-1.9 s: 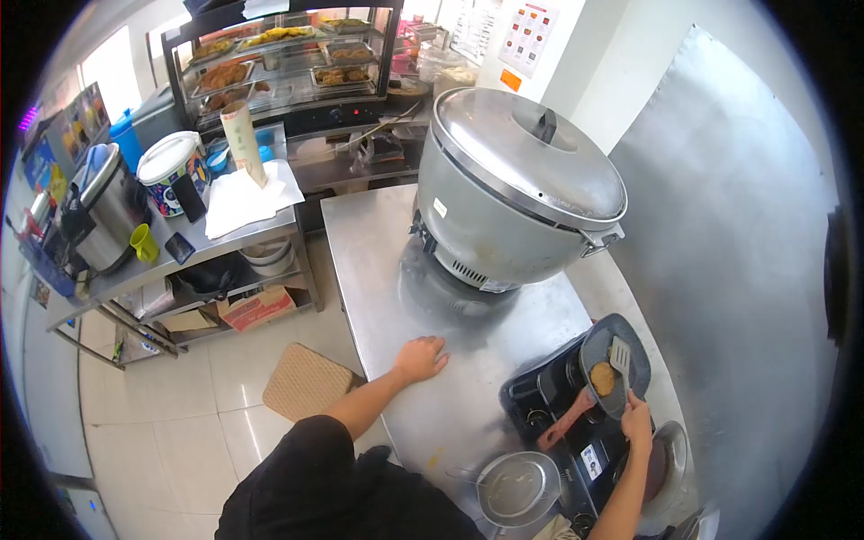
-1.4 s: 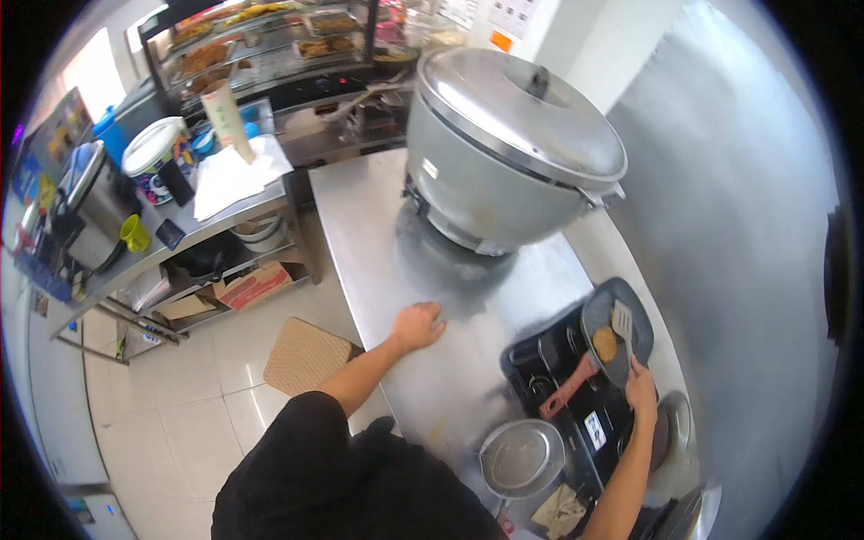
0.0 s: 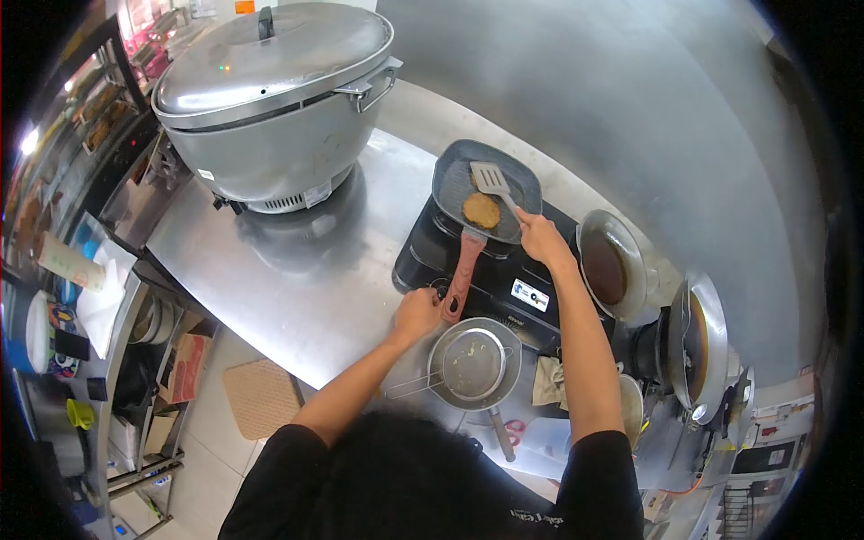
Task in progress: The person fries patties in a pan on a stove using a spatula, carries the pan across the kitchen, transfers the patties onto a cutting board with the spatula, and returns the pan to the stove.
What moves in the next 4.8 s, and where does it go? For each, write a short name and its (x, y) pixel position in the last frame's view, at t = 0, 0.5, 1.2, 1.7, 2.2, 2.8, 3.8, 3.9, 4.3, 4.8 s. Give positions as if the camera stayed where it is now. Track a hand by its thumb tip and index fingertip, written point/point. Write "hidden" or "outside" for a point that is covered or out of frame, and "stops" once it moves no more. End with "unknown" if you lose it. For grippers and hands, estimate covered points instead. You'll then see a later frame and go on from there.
square gray grill pan with reddish handle: (486, 192) (487, 191) (463, 257) (337, 484) outside hidden hidden hidden hidden hidden
gray slotted spatula: (502, 192) (514, 185) (538, 328) (380, 501) outside hidden hidden hidden hidden hidden
round golden-brown patty: (481, 211) (482, 210) (450, 283) (311, 469) outside hidden hidden hidden hidden hidden
round golden-brown patty: (477, 178) (488, 180) (473, 240) (335, 482) outside hidden hidden hidden hidden hidden
left hand: (450, 300)/(435, 307) (444, 275)/(447, 289) (418, 377)/(408, 386) outside outside unknown
right hand: (523, 226)/(516, 208) (539, 223)/(534, 203) (574, 377)/(577, 353) (444, 520)/(431, 503) outside unknown

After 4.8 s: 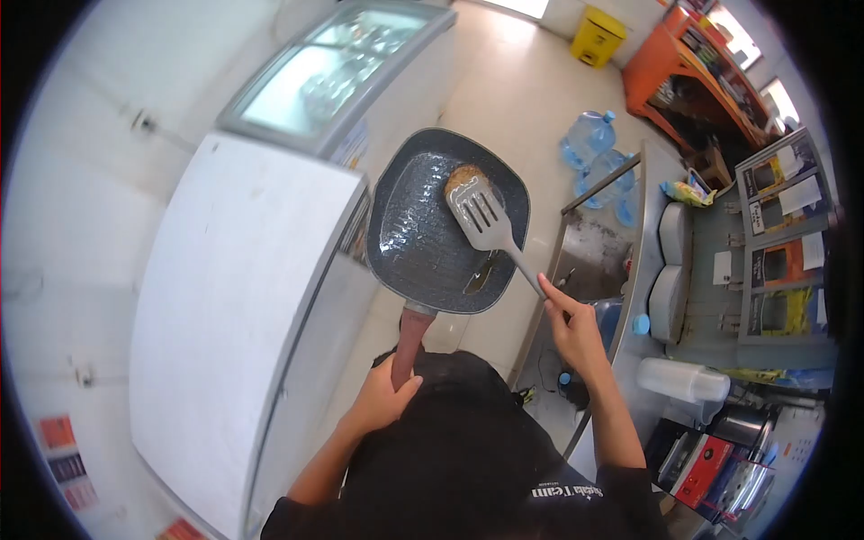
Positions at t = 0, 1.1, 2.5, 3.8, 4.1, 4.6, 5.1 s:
square gray grill pan with reddish handle: (448, 221) (586, 3) (759, 155) (793, 275) (793, 282) stops
gray slotted spatula: (506, 243) (607, 10) (764, 165) (786, 303) (788, 304) (785, 297) (784, 309)
round golden-brown patty: (466, 181) (596, 1) (763, 162) (793, 283) (792, 291) (792, 298) (792, 298)
clear plastic bag of white sauce: hidden hidden (803, 191) (807, 290) (809, 297) stops
left hand: (423, 376)/(413, 375) (555, 9)/(552, 7) (737, 121)/(736, 120) (787, 244)/(788, 243) (790, 251)/(790, 250) stops
right hand: (556, 301)/(549, 272) (617, 25)/(616, 21) (756, 151)/(758, 159) (784, 294)/(782, 298) (787, 294)/(784, 299) (785, 289)/(782, 294) (784, 299)/(781, 303)

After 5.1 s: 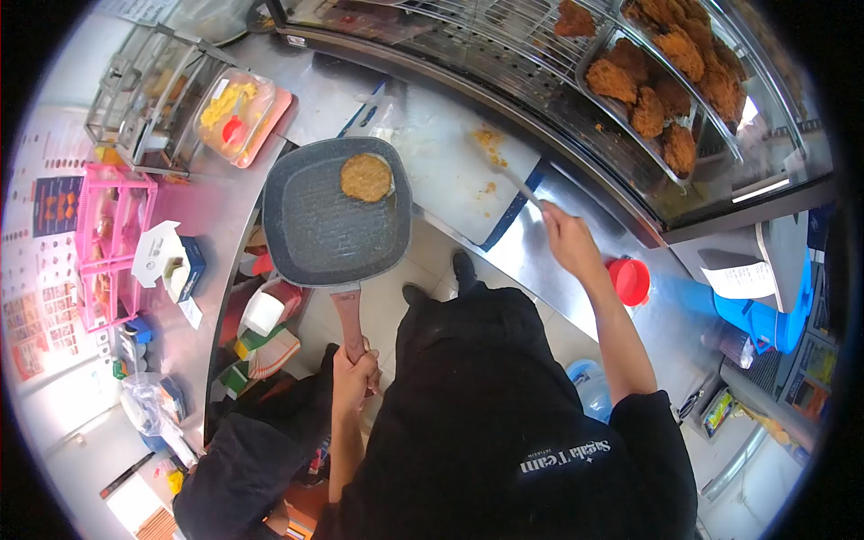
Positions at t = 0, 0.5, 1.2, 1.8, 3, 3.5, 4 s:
square gray grill pan with reddish handle: (336, 212) (338, 212) (348, 207) (350, 197) (365, 195) (316, 236) (323, 244)
gray slotted spatula: (512, 175) (501, 210) (517, 211) (526, 202) (434, 181) (480, 214) (488, 194)
round golden-brown patty: (366, 177) (365, 177) (379, 172) (383, 162) (408, 149) (449, 186) (438, 172)
left hand: (375, 351)/(366, 352) (378, 351)/(368, 354) (383, 348)/(374, 351) (386, 342)/(375, 345) (408, 341)/(400, 339) (383, 355)/(376, 358) (394, 363)/(387, 367)
right hand: (544, 218)/(538, 206) (551, 250)/(546, 237) (556, 265)/(553, 250) (563, 257)/(561, 244) (503, 235)/(476, 200) (541, 247)/(515, 227) (549, 240)/(528, 218)

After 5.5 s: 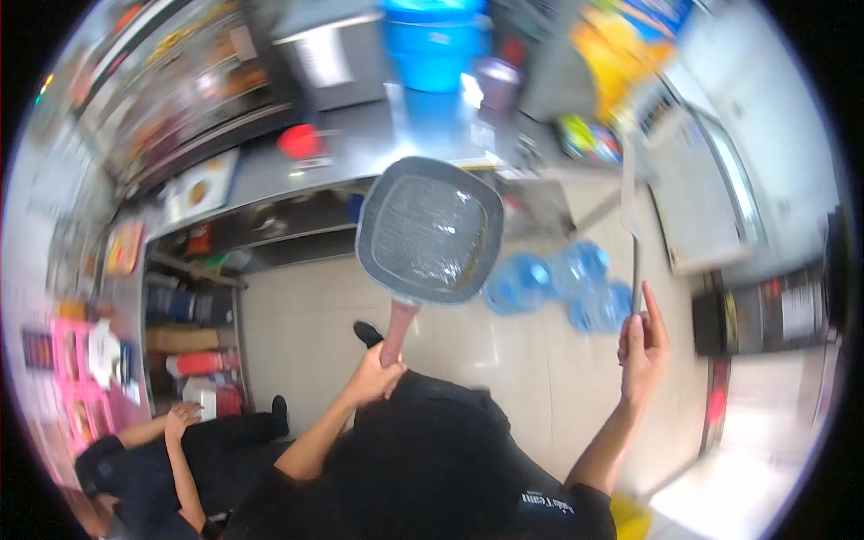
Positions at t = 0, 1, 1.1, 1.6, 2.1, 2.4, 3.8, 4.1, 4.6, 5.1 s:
square gray grill pan with reddish handle: (429, 231) (755, 326) (760, 314) (760, 244) (726, 160) (703, 119) outside outside outside outside
gray slotted spatula: (635, 232) (735, 455) (742, 443) (767, 296) (736, 169) (712, 126) hidden outside outside outside
left hand: (408, 368)/(399, 365) (716, 352)/(715, 348) (723, 343)/(722, 339) (740, 283)/(739, 285) (721, 204)/(720, 206) (705, 161)/(706, 164) (583, 20)/(582, 21) (549, 2)/(549, 4) outside outside
right hand: (633, 318)/(643, 287) (730, 441)/(731, 437) (736, 429)/(736, 426) (755, 299)/(753, 297) (733, 188)/(729, 188) (706, 142)/(702, 144) (600, 29)/(601, 32) outside outside outside

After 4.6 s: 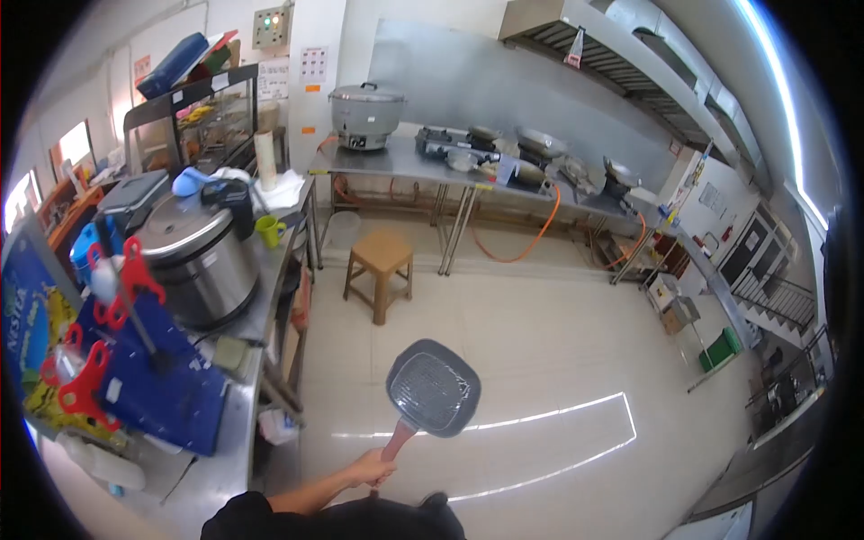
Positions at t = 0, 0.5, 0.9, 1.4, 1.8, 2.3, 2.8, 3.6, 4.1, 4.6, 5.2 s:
square gray grill pan with reddish handle: (433, 387) (451, 282) (436, 221) (434, 153) (437, 124) stops
gray slotted spatula: (561, 481) (576, 349) (518, 236) (495, 171) (466, 133) (448, 132) stops
left hand: (396, 466)/(391, 467) (465, 328)/(461, 333) (455, 250)/(451, 254) (446, 171)/(441, 171) (450, 136)/(446, 137) (450, 135)/(447, 137) (439, 129)/(445, 137) (463, 93)/(461, 92) (482, 87)/(482, 85) stops
right hand: (544, 522)/(541, 525) (576, 339)/(575, 344) (523, 246)/(524, 255) (497, 174)/(495, 181) (477, 140)/(478, 133) (454, 134)/(453, 129) (461, 126)/(460, 127) (474, 115)/(472, 114) (468, 119)/(465, 117) stops

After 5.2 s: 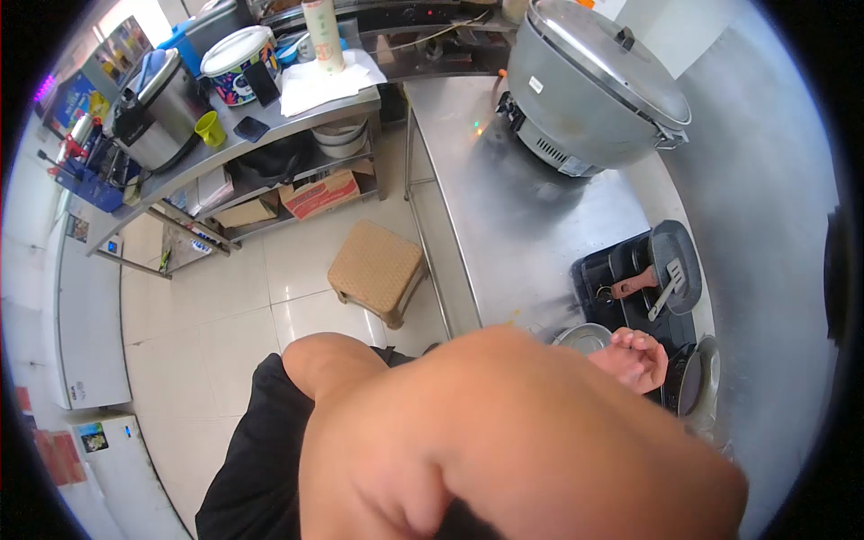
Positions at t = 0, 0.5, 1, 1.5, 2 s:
left hand: outside outside (100, 489)/(113, 487) (43, 352)/(52, 343) (198, 306)/(198, 307)
right hand: (640, 373)/(659, 344) (595, 340)/(623, 311) (452, 288)/(483, 254) (303, 240)/(308, 218) (262, 290)/(262, 281)

